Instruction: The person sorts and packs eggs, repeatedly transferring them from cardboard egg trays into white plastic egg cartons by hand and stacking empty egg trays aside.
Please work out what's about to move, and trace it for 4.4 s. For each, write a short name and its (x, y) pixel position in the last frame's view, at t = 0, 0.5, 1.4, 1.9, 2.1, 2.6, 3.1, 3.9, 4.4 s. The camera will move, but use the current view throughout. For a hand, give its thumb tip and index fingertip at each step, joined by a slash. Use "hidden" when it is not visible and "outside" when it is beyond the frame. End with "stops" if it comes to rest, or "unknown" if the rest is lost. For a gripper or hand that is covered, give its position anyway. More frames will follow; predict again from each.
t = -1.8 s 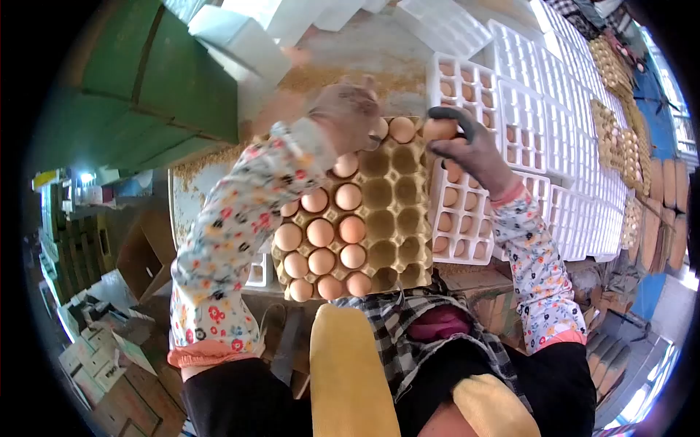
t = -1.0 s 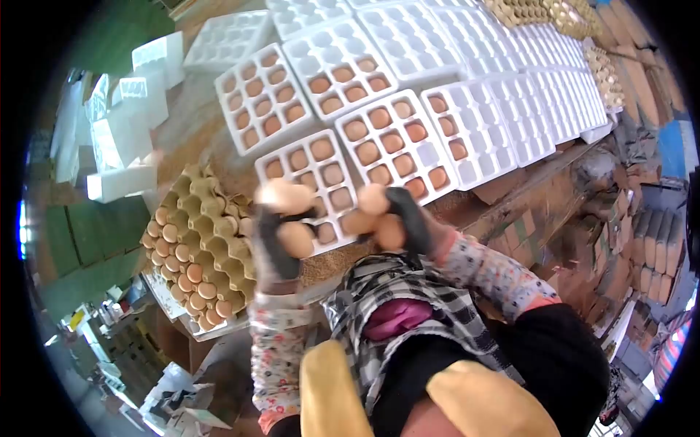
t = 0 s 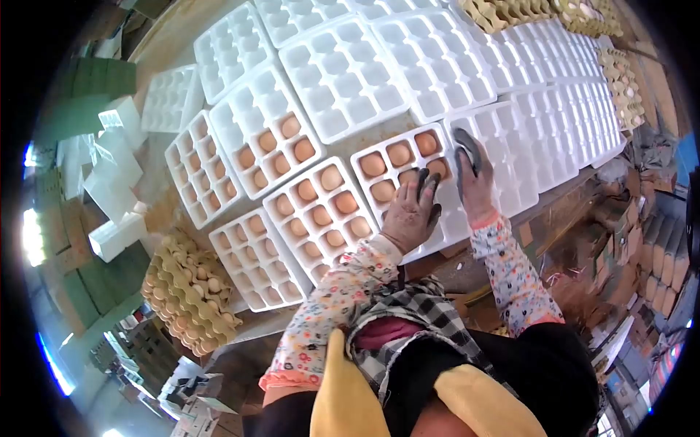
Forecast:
handful of brown eggs: (185, 339) (185, 339) (178, 344) (163, 351) (169, 359) (220, 342) (415, 223) hidden hidden
handful of brown eggs: (192, 332) (192, 332) (194, 333) (174, 309) (179, 313) (264, 327) (450, 227) hidden hidden
left hand: (434, 207)/(432, 177) (232, 351)/(211, 349) (179, 354)/(169, 341) (163, 360)/(157, 347) (168, 372)/(163, 357) (209, 345)/(217, 335) (423, 246)/(431, 224) (377, 241)/(370, 219) (184, 366)/(179, 361)
right hand: (461, 151)/(460, 136) (422, 195)/(443, 169) (188, 347)/(181, 336) (183, 334)/(169, 325) (181, 331)/(168, 321) (256, 343)/(243, 329) (443, 252)/(454, 223) (479, 169)/(482, 157) (193, 333)/(184, 314)

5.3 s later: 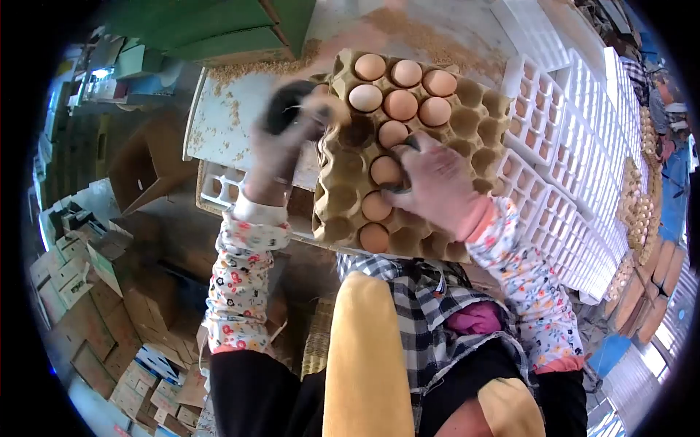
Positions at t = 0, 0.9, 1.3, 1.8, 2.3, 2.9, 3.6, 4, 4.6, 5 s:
handful of brown eggs: (323, 109) (327, 66) (370, 40) (440, 81) (547, 168) (598, 177) hidden hidden hidden hidden
handful of brown eggs: hidden (511, 131) (513, 140) (523, 215) (551, 266) (596, 222) hidden hidden hidden hidden
pair of brown eggs: hidden hidden hidden hidden hidden hidden hidden (407, 90) (397, 77) (396, 71)
left hand: (318, 109)/(311, 89) (325, 51)/(331, 41) (373, 32)/(381, 26) (428, 100)/(442, 64) (559, 141)/(555, 149) (601, 182)/(597, 169) (582, 154)/(590, 139) (515, 281)/(518, 263) (391, 165)/(401, 125) (252, 128)/(271, 117)
right hand: (392, 186)/(399, 155) (533, 124)/(501, 104) (527, 139)/(502, 112) (503, 233)/(526, 199) (554, 267)/(556, 249) (599, 226)/(595, 214) (577, 122)/(580, 109) (552, 121)/(551, 100) (401, 79)/(401, 56) (403, 75)/(399, 47)

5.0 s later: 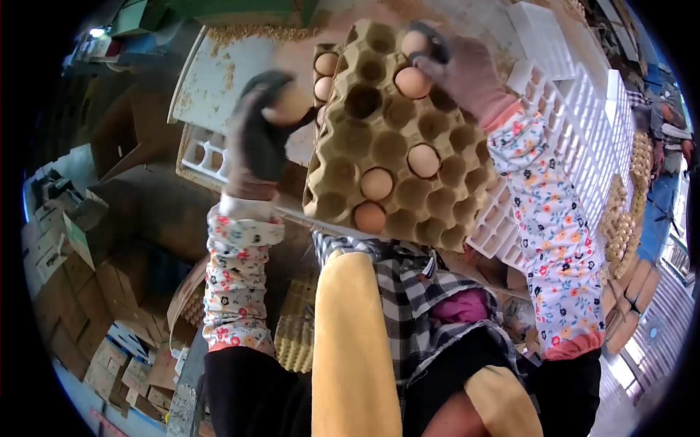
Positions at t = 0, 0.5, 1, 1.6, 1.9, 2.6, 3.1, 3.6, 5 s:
cardboard egg tray: (402, 133) (402, 133) (402, 133) (402, 133) (402, 133) (402, 133) (402, 133) (420, 136) (642, 274)
handful of brown eggs: (287, 107) (279, 236) (445, 243) (537, 286) (571, 274) hidden hidden hidden hidden
pair of brown eggs: (416, 49) (418, 80) (504, 213) (532, 294) (557, 286) (572, 254) hidden hidden hidden
left hand: (255, 84)/(277, 75) (276, 202)/(281, 184) (446, 226)/(461, 207) (548, 275)/(541, 274) (569, 278)/(575, 266) (578, 233)/(581, 226) (431, 241)/(423, 233) (347, 157)/(334, 147) (567, 258)/(568, 249)
right hand: (423, 54)/(423, 27) (421, 86)/(422, 61) (528, 201)/(502, 188) (543, 298)/(540, 288) (565, 289)/(565, 284) (575, 261)/(579, 258) (579, 242)/(583, 231) (485, 220)/(490, 191) (631, 279)/(634, 284)

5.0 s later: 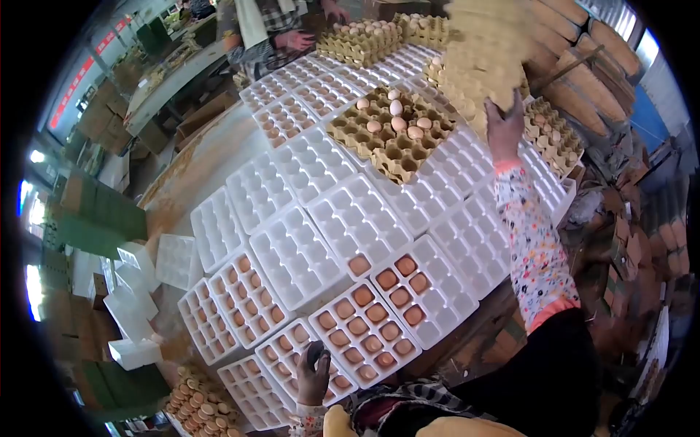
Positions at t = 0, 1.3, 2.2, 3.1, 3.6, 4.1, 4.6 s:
cardboard egg tray: (483, 60) outside (187, 435) stops
pair of brown eggs: hidden (171, 414) (177, 392) (185, 423) (322, 306) (393, 139) hidden
left hand: (323, 357)/(319, 346) outside (174, 412)/(165, 400) (191, 427)/(171, 417) (277, 415)/(261, 401) (303, 385)/(286, 370) outside/(280, 434)
right hand: (487, 104)/(505, 90) (185, 429)/(184, 418) (187, 388)/(179, 374) (190, 417)/(184, 404) (329, 288)/(332, 271) (400, 174)/(413, 167) (255, 403)/(252, 388)

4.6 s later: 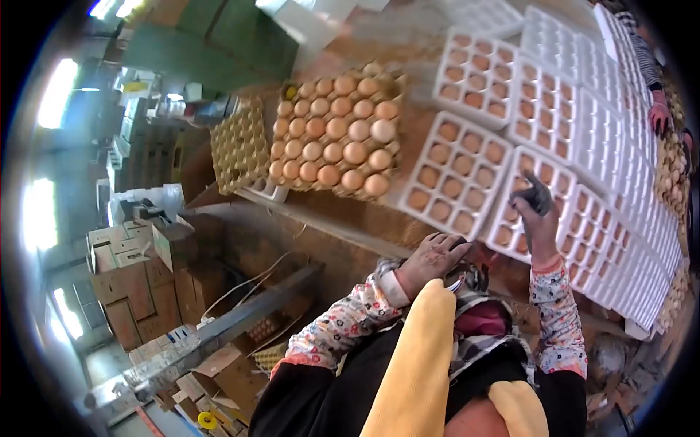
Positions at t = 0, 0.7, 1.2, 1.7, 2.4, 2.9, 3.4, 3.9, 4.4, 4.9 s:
handful of brown eggs: hidden (311, 157) (332, 123) (308, 127) (412, 164) (605, 307) hidden hidden hidden hidden
handful of brown eggs: (377, 180) (373, 182) (394, 161) (385, 105) (488, 181) (602, 320) (622, 311) hidden hidden hidden
left hand: (456, 273)/(468, 245) (319, 140)/(329, 138) (334, 137)/(342, 113) (317, 136)/(315, 117) (409, 160)/(416, 149) (599, 312)/(609, 297) (623, 298)/(633, 286) (529, 214)/(533, 194) (257, 143)/(262, 141) (304, 109)/(311, 109)
right hand: (522, 196)/(526, 179) (374, 187)/(386, 165) (386, 157)/(395, 137) (380, 111)/(394, 99) (515, 178)/(493, 166) (603, 323)/(604, 319) (630, 309)/(631, 301) (622, 263)/(630, 257) (453, 153)/(448, 140) (387, 92)/(378, 95)

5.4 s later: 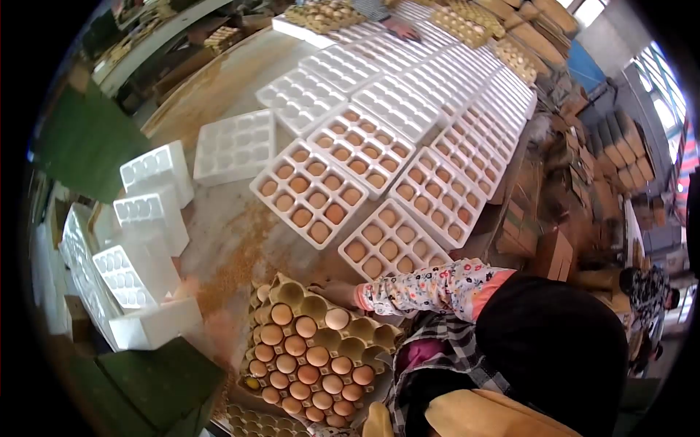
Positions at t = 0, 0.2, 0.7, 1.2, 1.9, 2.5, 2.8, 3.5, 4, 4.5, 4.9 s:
stack of cardboard trays with eggs: (315, 352) (315, 351) (314, 357) (420, 230) (445, 211) stops
handful of brown eggs: hidden hidden hidden hidden (427, 235) (404, 201) (418, 205) (449, 200) (448, 97) (408, 105) hidden
handful of brown eggs: hidden hidden hidden hidden (464, 141) (449, 125) (432, 140) (485, 128) (468, 101) (424, 92) hidden
left hand: (298, 356)/(295, 350) (304, 359)/(301, 352) (324, 366)/(319, 360) (391, 295)/(381, 285) (436, 239)/(419, 226) (415, 214)/(392, 205) (431, 207)/(416, 184) (435, 200)/(440, 182) (452, 101)/(438, 95) (408, 97)/(401, 94) (429, 183)/(408, 183)
right hand: (306, 292)/(299, 306) (301, 293)/(294, 309) (299, 287)/(289, 303) (443, 141)/(423, 149) (469, 143)/(450, 129) (433, 124)/(417, 126) (447, 138)/(424, 132) (490, 128)/(466, 124) (474, 102)/(461, 99) (416, 86)/(409, 85) (458, 112)/(440, 107)

